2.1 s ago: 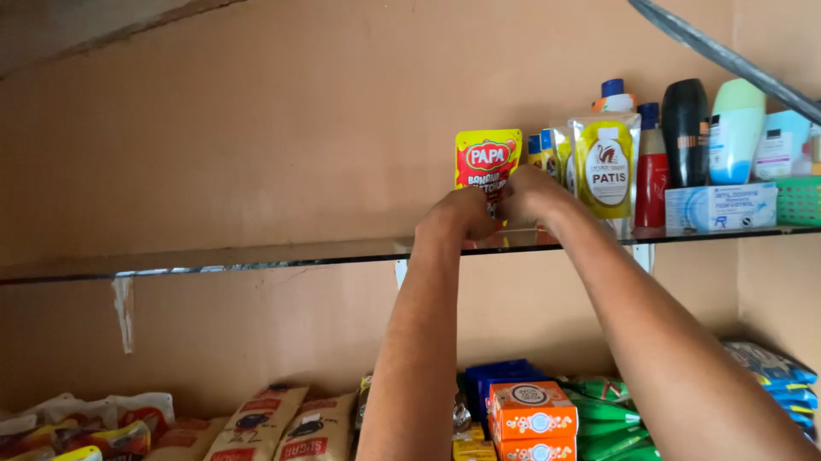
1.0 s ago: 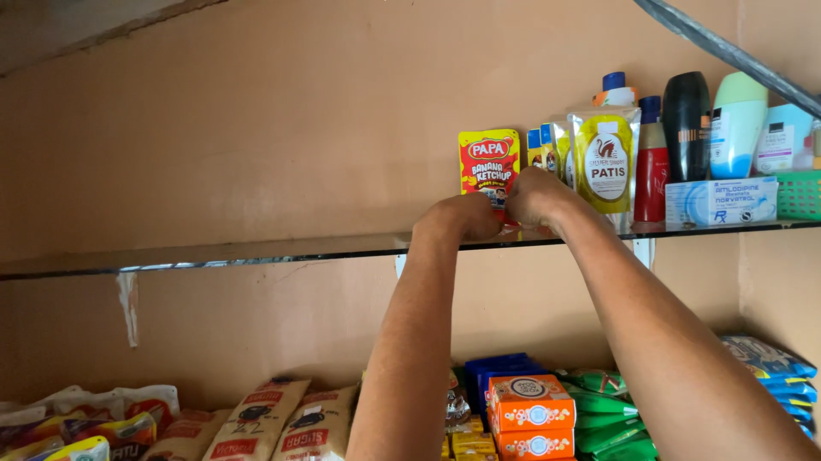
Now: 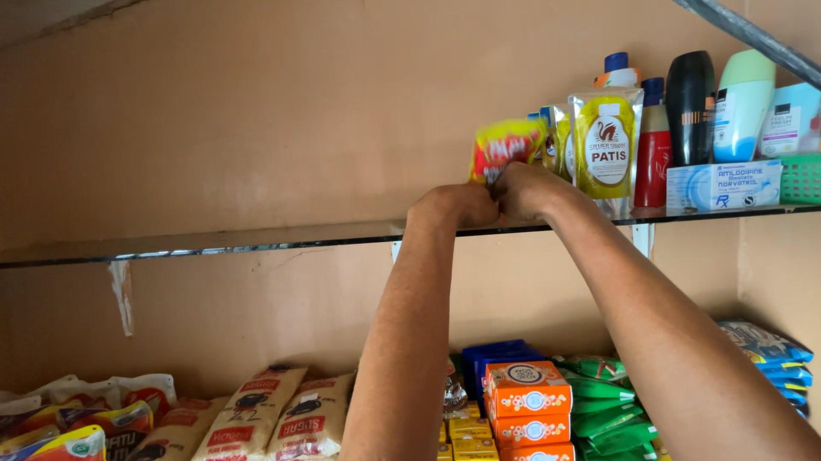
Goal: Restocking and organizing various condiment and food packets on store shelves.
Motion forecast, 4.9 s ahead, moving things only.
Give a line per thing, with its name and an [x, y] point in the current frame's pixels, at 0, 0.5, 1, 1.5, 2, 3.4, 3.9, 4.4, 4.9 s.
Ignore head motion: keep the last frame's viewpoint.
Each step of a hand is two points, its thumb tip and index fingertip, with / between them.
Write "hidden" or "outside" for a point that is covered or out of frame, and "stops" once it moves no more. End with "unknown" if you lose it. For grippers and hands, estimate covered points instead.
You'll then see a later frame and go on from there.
red and yellow Papa banana ketchup pouch: [503, 164] [502, 153] [480, 165] [485, 164] [487, 161] [498, 200] hidden hidden hidden
left hand: [494, 222]/[487, 212] [471, 179]/[469, 166] [467, 182]/[456, 155] [469, 212]/[471, 183] [476, 218]/[472, 209] [467, 179]/[471, 165] outside/[410, 441] outside outside
right hand: [507, 214]/[494, 202] [500, 189]/[499, 184] [493, 177]/[486, 157] [507, 198]/[492, 162] [514, 196]/[498, 171] [507, 177]/[506, 170] outside outside outside

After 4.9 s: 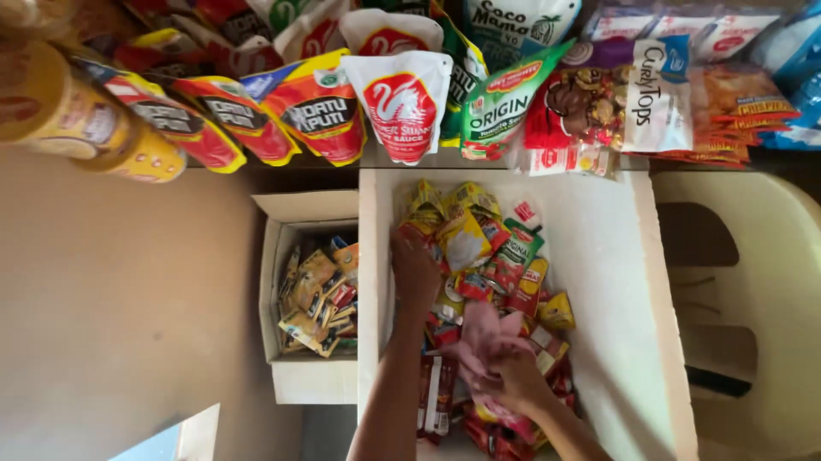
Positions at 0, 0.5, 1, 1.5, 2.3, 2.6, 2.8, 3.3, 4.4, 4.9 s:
yellow Mang Tomas sauce pouch: hidden hidden [439, 257] [452, 284] [492, 363] [506, 322] [472, 333] [499, 383] [449, 347] [461, 358]
pink cloth: [490, 352] [501, 371] [512, 362] [463, 318] [556, 308] [528, 346] [518, 339] [533, 289] [555, 331] [555, 331]
left hand: [431, 242]/[417, 221] [431, 223]/[413, 232] [441, 262]/[436, 266] [471, 371]/[473, 338] [452, 353]/[484, 328] [493, 340]/[484, 297] [442, 301]/[492, 293] [463, 347]/[509, 337] [420, 310]/[438, 289] [428, 312]/[434, 277]
right hand: [480, 385]/[482, 368] [507, 396]/[502, 380] [527, 384]/[527, 364] [471, 325]/[456, 307] [532, 270]/[518, 265] [528, 299]/[516, 289] [527, 330]/[515, 310] [526, 296]/[529, 278] [479, 394]/[469, 374] [498, 407]/[491, 391]

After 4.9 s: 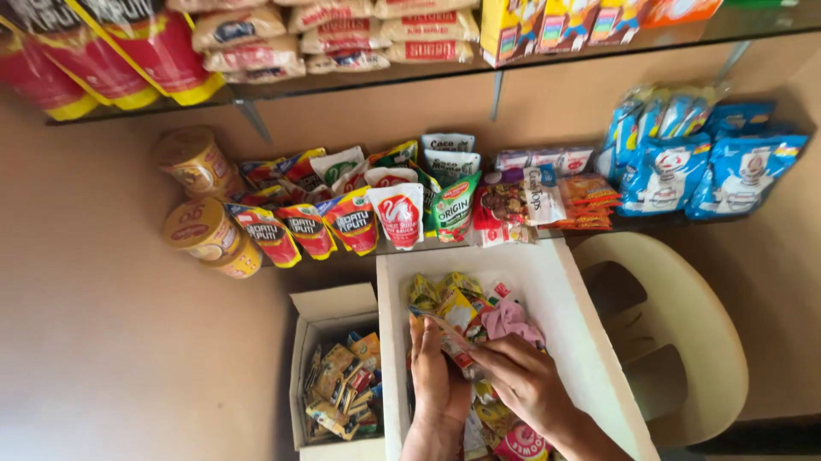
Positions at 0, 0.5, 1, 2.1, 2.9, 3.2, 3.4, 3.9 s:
yellow Mang Tomas sauce pouch: [455, 346] [567, 184] hidden outside outside outside outside outside
left hand: [429, 322]/[431, 304] [534, 245]/[432, 160] unknown
right hand: [484, 370]/[474, 348] [586, 262]/[588, 204] unknown

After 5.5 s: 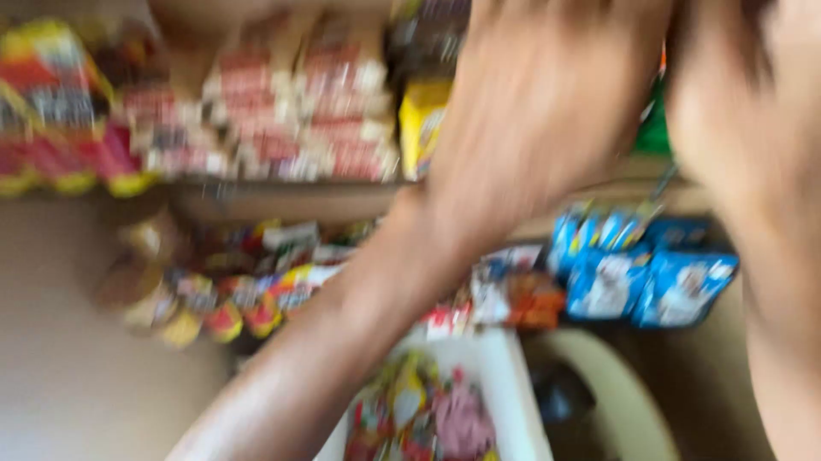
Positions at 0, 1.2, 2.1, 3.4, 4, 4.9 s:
pink cloth: [462, 420] [462, 420] [444, 397] outside [459, 449] [459, 449]
left hand: [632, 52]/[640, 15] outside outside outside outside outside/[394, 450]

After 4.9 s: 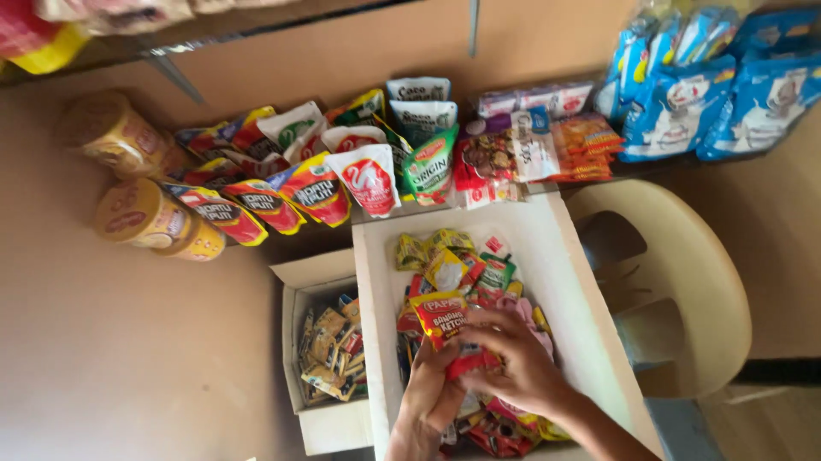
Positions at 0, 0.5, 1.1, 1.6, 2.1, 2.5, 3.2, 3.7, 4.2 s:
red and yellow Papa banana ketchup pouch: [450, 333] [476, 316] hidden hidden hidden hidden hidden hidden hidden
right hand: [471, 372]/[474, 332] [502, 330]/[498, 307] unknown

